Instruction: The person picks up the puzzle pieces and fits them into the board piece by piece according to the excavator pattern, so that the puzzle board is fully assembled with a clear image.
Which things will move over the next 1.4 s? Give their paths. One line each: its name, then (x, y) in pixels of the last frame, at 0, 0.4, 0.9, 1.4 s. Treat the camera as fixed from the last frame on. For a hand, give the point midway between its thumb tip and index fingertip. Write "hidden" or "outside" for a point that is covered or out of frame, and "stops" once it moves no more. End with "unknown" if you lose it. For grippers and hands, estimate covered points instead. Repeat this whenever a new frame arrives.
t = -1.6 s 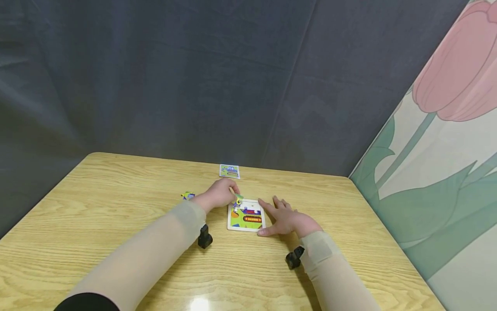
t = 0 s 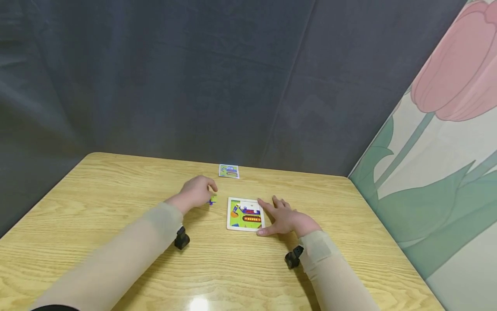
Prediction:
puzzle piece with blue cab window: (188, 196) (188, 196) (190, 197) (204, 191)
left hand: (219, 192) (195, 193) (192, 195) (205, 187)

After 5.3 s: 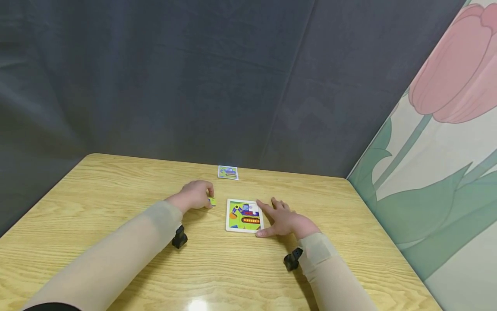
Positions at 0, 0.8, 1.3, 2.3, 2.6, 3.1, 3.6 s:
green and purple puzzle piece: (212, 201) (230, 202) (252, 204) (256, 206) stops
left hand: (217, 203) (237, 197) (258, 199) (260, 204) (261, 206) (259, 208) (255, 208)

